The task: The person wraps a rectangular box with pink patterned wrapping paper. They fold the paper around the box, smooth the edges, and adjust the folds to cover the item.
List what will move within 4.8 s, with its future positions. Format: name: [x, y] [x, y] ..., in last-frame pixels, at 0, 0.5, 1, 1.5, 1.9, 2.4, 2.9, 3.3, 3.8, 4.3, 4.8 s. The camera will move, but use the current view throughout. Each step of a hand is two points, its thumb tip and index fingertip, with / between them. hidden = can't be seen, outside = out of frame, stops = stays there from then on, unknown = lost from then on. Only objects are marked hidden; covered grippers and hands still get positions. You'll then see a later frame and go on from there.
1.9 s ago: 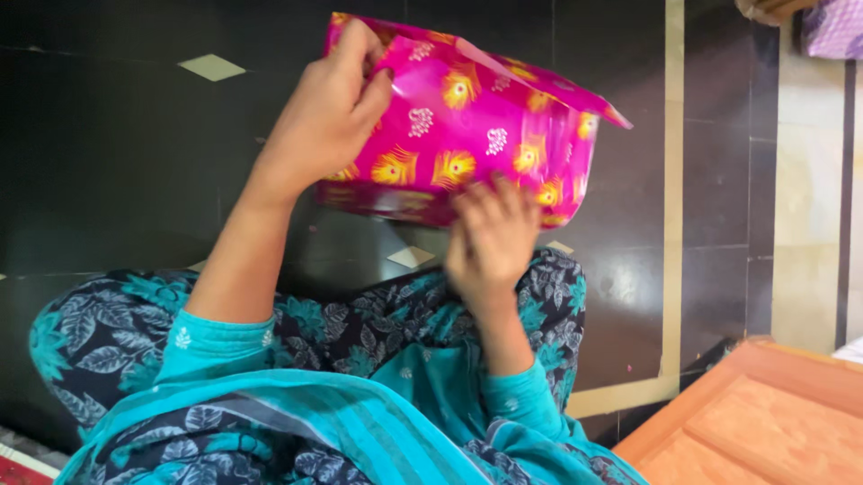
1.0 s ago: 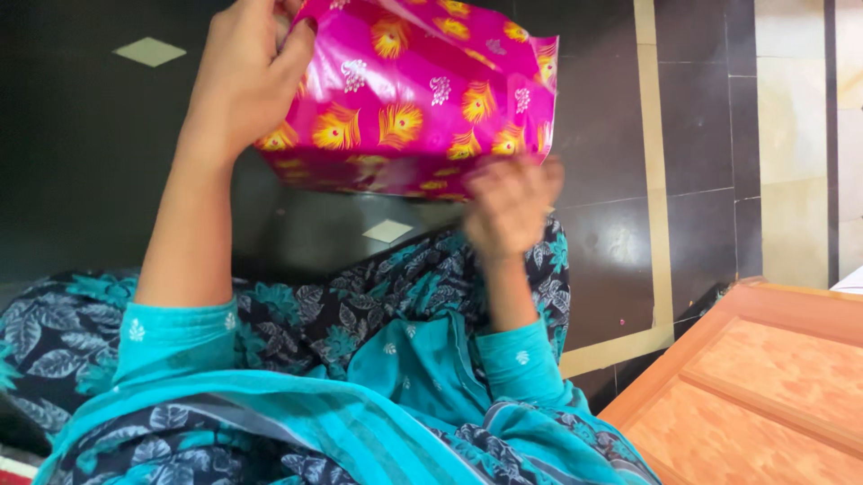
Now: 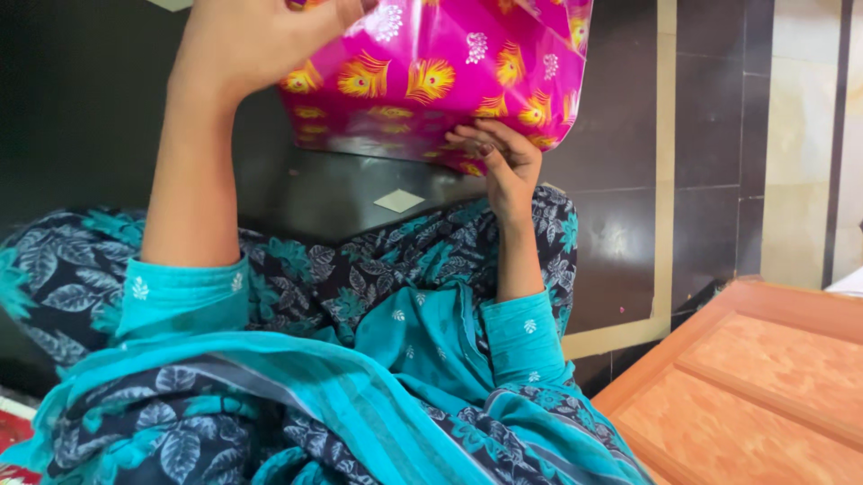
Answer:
pink patterned wrapping paper: [438, 78] [436, 63] [436, 57] [433, 50] [435, 61] [430, 58] [434, 54] [427, 63] [445, 46] [439, 44] [436, 45]
left hand: [336, 31]/outside [316, 25]/[295, 29] [320, 31]/[304, 40] [322, 19]/[308, 27] [334, 38]/[331, 13] [336, 37]/[345, 11] outside outside [354, 27]/[335, 21] [343, 16]/[328, 11] [337, 3]/[329, 6]
right hand: [486, 148]/[479, 120] [465, 146]/[460, 122] [354, 162]/[323, 142] [354, 110]/[363, 33] [375, 60]/[374, 3] [380, 40]/outside [363, 38]/outside outside outside outside outside

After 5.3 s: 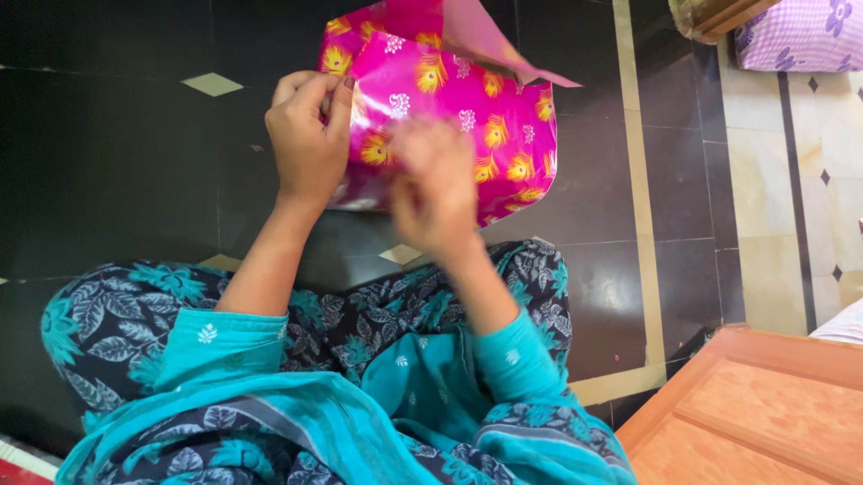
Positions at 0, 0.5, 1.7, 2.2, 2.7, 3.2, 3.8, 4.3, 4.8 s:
pink patterned wrapping paper: [438, 110] [436, 120] [439, 123] [434, 125] [442, 127] [448, 129] [439, 125] [425, 128] [414, 153]
left hand: [348, 83]/[339, 85] [347, 84]/[339, 86] [336, 84]/[323, 92] [335, 85]/[321, 91] [337, 85]/[325, 90] [345, 93]/[329, 97] [312, 74]/[322, 46] [357, 133]/[351, 108] [351, 136]/[367, 106]
right hand: [394, 166]/[393, 133] [410, 181]/[431, 127] [365, 201]/[388, 150] [457, 180]/[475, 154] [334, 243]/[315, 214] [388, 125]/[377, 106] [385, 78]/[385, 44] [418, 78]/[415, 64] [467, 104]/[447, 57]

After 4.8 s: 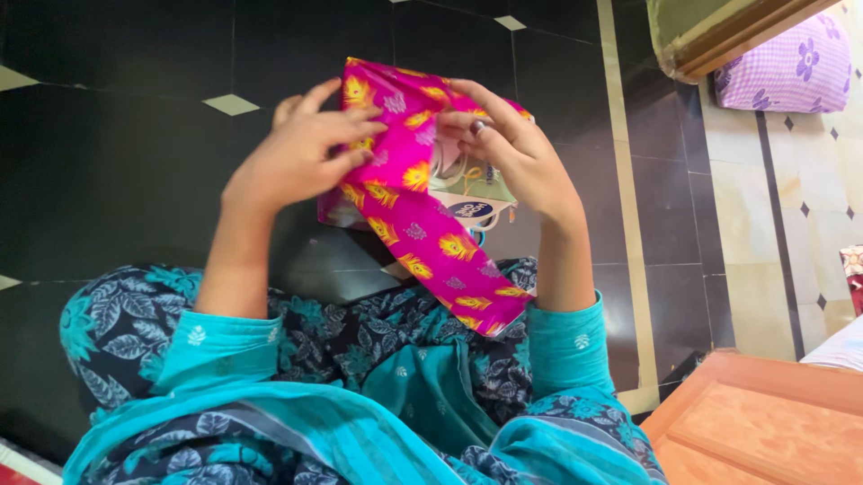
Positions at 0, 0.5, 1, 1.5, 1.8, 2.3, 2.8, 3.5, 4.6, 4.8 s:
pink patterned wrapping paper: [421, 175] [423, 186] [422, 170] [424, 183] [419, 183] [427, 177] [444, 166] [446, 151] [439, 157] [437, 157]
left hand: [363, 158]/[378, 132] [372, 150]/[390, 134] [382, 156]/[396, 129] [382, 166]/[392, 126] [381, 169]/[396, 116] [404, 174]/[404, 147] [389, 153]/[395, 146] [370, 121]/[369, 123] [350, 118]/[336, 96] [342, 128]/[334, 119]
right hand: [470, 133]/[453, 91] [494, 149]/[495, 126] [479, 54]/[482, 6] [447, 142]/[428, 125] [450, 136]/[449, 127] [458, 141]/[449, 128] [461, 106]/[453, 107] [482, 79]/[479, 70] [357, 214]/[371, 163] [363, 197]/[371, 145]

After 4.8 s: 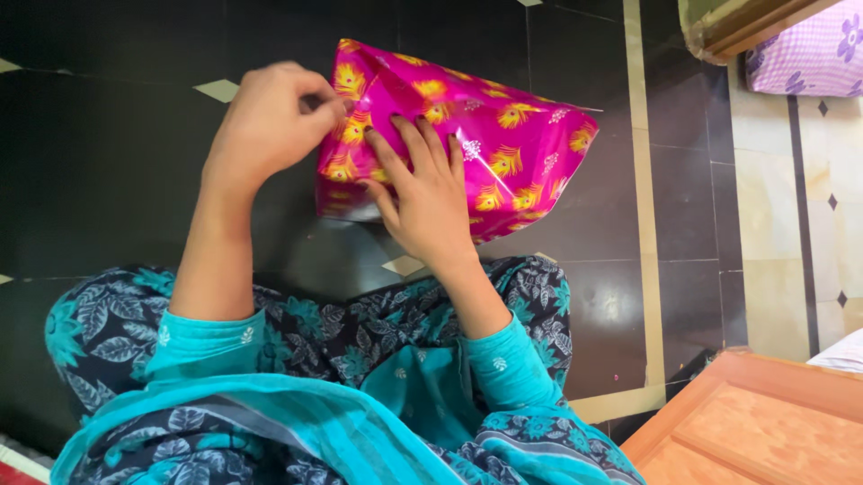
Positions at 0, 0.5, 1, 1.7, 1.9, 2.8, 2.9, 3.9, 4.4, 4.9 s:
pink patterned wrapping paper: [442, 141] [445, 135] [443, 147] [447, 151] [449, 150] [444, 144] [443, 142] [416, 158] [411, 175] [422, 156]
left hand: [341, 110]/[334, 100] [388, 140]/[395, 123] [407, 124]/[407, 95] [376, 160]/[398, 139] [382, 167]/[400, 138] [326, 115]/[322, 92] [342, 128]/[331, 99] [366, 193]/[360, 164] [370, 150]/[389, 122] [399, 153]/[401, 104]
right hand: [363, 184]/[371, 128] [408, 139]/[393, 99] [455, 166]/[480, 140] [454, 173]/[467, 178] [534, 166]/[540, 154] [384, 199]/[406, 146] [402, 193]/[425, 141] [583, 197]/[592, 166] [518, 66]/[522, 40] outside

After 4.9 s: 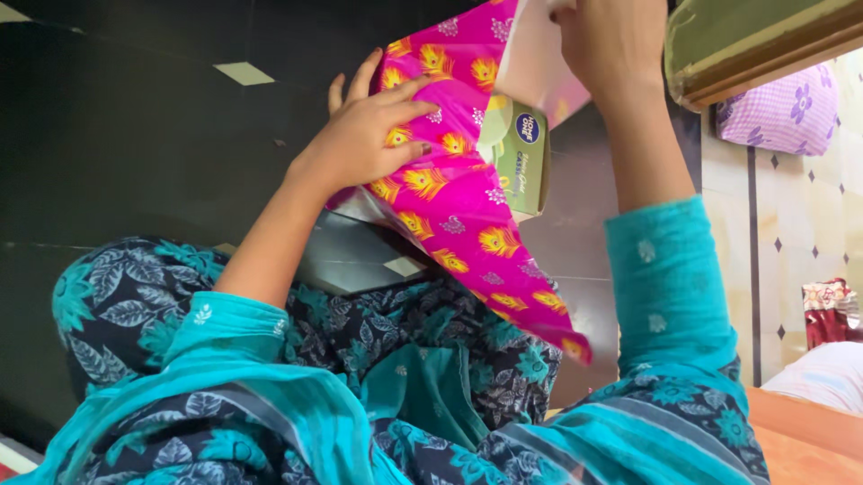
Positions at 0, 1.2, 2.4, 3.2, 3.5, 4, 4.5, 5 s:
pink patterned wrapping paper: [442, 162] [445, 169] [462, 158] [470, 148] [477, 145] [473, 145] [466, 148] [467, 154]
left hand: [422, 157]/[428, 111] [405, 160]/[419, 115] [425, 147]/[425, 118] [419, 137]/[410, 121] [419, 131]/[413, 118] [415, 125]/[416, 103] [400, 115]/[397, 89] [393, 118]/[395, 92]
right hand: [562, 10]/[571, 7] [446, 177]/[429, 87] [481, 147]/[463, 123] [563, 150]/[542, 132] [547, 131]/[540, 117] [540, 120]/[535, 107] [405, 218]/[425, 173] [380, 218]/[410, 165]

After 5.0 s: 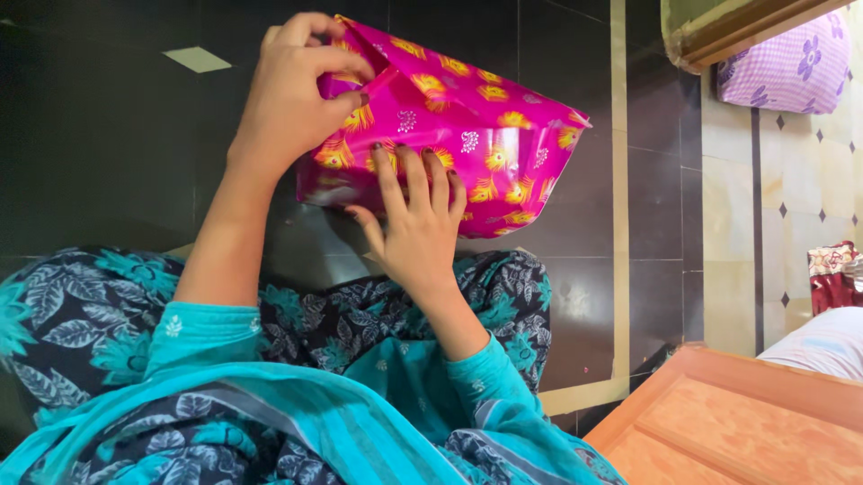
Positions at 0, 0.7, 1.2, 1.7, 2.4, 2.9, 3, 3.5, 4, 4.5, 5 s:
pink patterned wrapping paper: [442, 135] [443, 129] [439, 136] [457, 136] [446, 124] [430, 124] [427, 123] [420, 121] [421, 120] [454, 126] [433, 131]
left hand: [361, 98]/[360, 69] [384, 112]/[394, 101] [391, 127]/[413, 99] [388, 134]/[399, 125] [403, 122]/[411, 95] [381, 126]/[392, 102] [378, 127]/[386, 103] [373, 126]/[378, 103] [371, 124]/[374, 101] [394, 122]/[399, 100] [346, 111]/[343, 21]
right hand: [353, 207]/[381, 149] [399, 135]/[407, 153] [478, 151]/[483, 154] [596, 169]/[615, 141] [462, 160]/[477, 120] [518, 151]/[537, 116] [514, 149]/[528, 114] [508, 149]/[495, 128] [497, 159]/[490, 135] [452, 167]/[485, 122] [394, 159]/[402, 125]

